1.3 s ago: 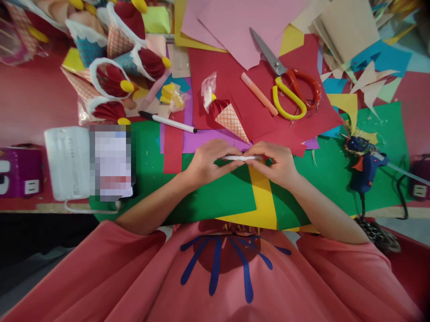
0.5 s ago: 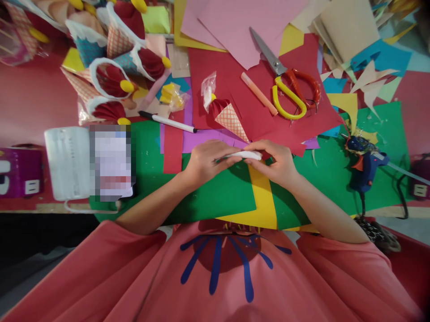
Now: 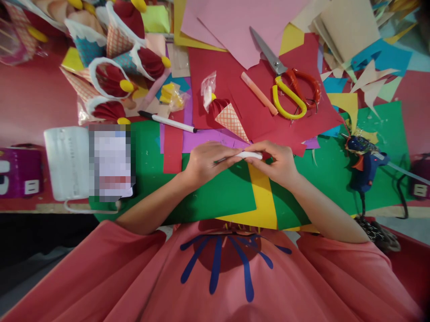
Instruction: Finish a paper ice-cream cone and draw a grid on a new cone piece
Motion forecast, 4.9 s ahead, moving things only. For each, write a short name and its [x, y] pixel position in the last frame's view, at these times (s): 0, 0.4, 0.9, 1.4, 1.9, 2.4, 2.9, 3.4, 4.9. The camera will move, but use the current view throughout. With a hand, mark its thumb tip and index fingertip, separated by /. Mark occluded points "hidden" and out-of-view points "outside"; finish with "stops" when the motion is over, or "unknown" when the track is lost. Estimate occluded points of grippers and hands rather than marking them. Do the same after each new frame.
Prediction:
white clay strip: [243, 155] [242, 154] [242, 155] [242, 155] [241, 156] [244, 158] [247, 160] [247, 160] [243, 165]
left hand: [242, 159]/[241, 153] [241, 157]/[239, 153] [243, 158]/[240, 153] [243, 160]/[240, 153] [244, 161]/[240, 153] [244, 161]/[241, 159] [250, 159]/[240, 164] [245, 160]/[235, 168] [252, 162]/[236, 168]
right hand: [246, 158]/[241, 153] [242, 162]/[241, 148] [243, 162]/[241, 150] [243, 159]/[241, 152] [246, 159]/[242, 156] [243, 162]/[240, 158] [242, 164]/[241, 160] [241, 167]/[238, 156] [243, 169]/[239, 166]

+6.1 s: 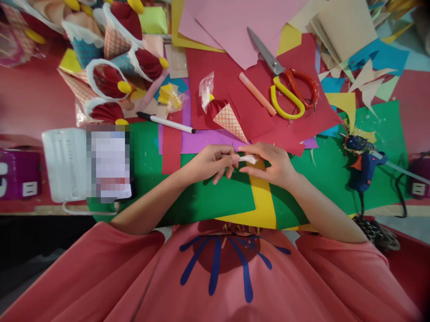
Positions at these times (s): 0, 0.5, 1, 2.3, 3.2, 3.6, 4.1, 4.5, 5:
white clay strip: [245, 158] [245, 161] [235, 167] [241, 162] [242, 159] [237, 157] [239, 159] [242, 159] [236, 161]
left hand: [248, 158]/[233, 166] [246, 160]/[233, 168] [241, 152]/[239, 178] [250, 162]/[237, 167] [250, 160]/[235, 165] [247, 159]/[237, 162] [248, 164]/[240, 164] [247, 158]/[241, 166] [249, 162]/[241, 159]
right hand: [240, 169]/[236, 153] [241, 169]/[236, 157] [242, 168]/[237, 166] [243, 166]/[236, 159] [243, 162]/[237, 160] [241, 169]/[235, 151] [244, 163]/[237, 157] [245, 163]/[239, 158] [244, 167]/[239, 162]

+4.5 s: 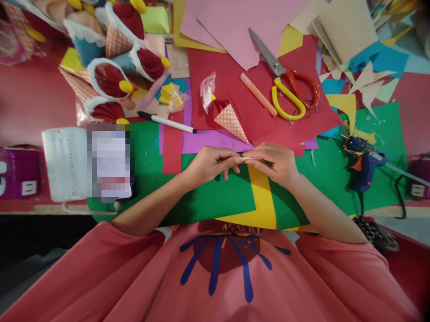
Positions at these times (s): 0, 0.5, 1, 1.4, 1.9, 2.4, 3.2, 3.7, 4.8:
white clay strip: [243, 159] [236, 161] [235, 158] [235, 157] [236, 156] [239, 154] [240, 156] [243, 155] [244, 156]
left hand: [248, 158]/[242, 166] [249, 163]/[242, 159] [248, 160]/[239, 159] [249, 161]/[240, 156] [247, 160]/[241, 155] stops
right hand: [246, 163]/[240, 159] [245, 167]/[239, 162] [246, 162]/[240, 158] [246, 160]/[241, 158] [247, 160]/[239, 156] [250, 155]/[241, 152] [248, 160]/[242, 156] [245, 159]/[243, 156] [242, 160]/[239, 154]

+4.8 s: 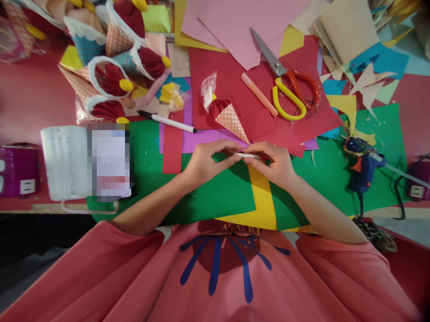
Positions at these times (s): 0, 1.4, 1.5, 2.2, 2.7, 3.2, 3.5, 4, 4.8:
right hand: [242, 160]/[239, 154] [242, 161]/[241, 146] [241, 164]/[238, 150] [247, 157]/[246, 148] [248, 155]/[248, 150] [249, 157]/[249, 151] [242, 160]/[241, 150] [245, 157]/[242, 154] [248, 152]/[245, 149]

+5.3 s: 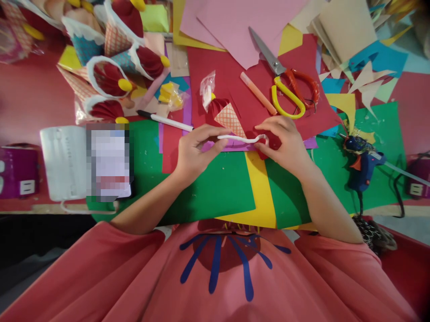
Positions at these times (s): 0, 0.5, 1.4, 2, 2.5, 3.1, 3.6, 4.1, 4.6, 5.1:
white clay strip: [243, 140] [248, 131] [244, 131] [238, 139] [268, 136] [261, 141] [261, 137] [260, 143] [258, 146] [260, 149]
paper ice-cream cone with red top: [226, 115] [226, 115] [226, 115] [226, 115] [226, 115] [226, 115] [239, 137] [237, 146] [229, 134] [243, 141]
small plastic bag of white clay: [208, 89] [208, 89] [208, 89] [208, 89] [208, 89] [208, 89] [230, 105] [232, 112] [215, 100] [238, 100]
left hand: [231, 140]/[230, 132] [209, 120]/[210, 123] [193, 113]/[192, 112] [194, 113]/[194, 114] [236, 147]/[235, 146] [229, 137]/[223, 117] [242, 147]/[239, 128] [243, 155]/[229, 126] [234, 148]/[212, 104] [241, 167]/[226, 107]
right hand: [255, 142]/[252, 131] [267, 130]/[262, 130] [287, 114]/[282, 120] [267, 141]/[270, 141] [322, 101]/[309, 107] [249, 147]/[245, 144] [254, 141]/[254, 135] [248, 143]/[248, 142] [244, 146]/[245, 146] [243, 161]/[238, 162]

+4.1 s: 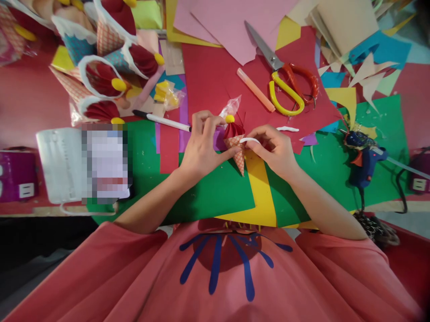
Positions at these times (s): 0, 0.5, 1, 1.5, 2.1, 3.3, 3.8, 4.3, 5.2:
white clay strip: [258, 140] [256, 144] [258, 147] [259, 149] [259, 142] [254, 146] [246, 147] [250, 145] [246, 149]
paper ice-cream cone with red top: [235, 144] [227, 133] [240, 139] [240, 143] [235, 144] [235, 145] [234, 147] [233, 147] [235, 150]
small plastic bag of white clay: [229, 110] [211, 98] [233, 96] [187, 96] [189, 100] stops
left hand: [242, 153]/[227, 124] [232, 146]/[208, 102] [239, 166]/[221, 104] [223, 136]/[217, 98] [238, 142]/[235, 125] [238, 143]/[233, 128] [238, 146]/[237, 128] [233, 139]/[233, 128] [240, 150]/[239, 133]
right hand: [246, 141]/[246, 140] [242, 144]/[243, 144] [241, 160]/[237, 160] [244, 163]/[242, 163] [250, 144]/[249, 142] [245, 149]/[243, 149] [243, 150]/[241, 151] [243, 148]/[244, 145] [241, 152]/[243, 150]

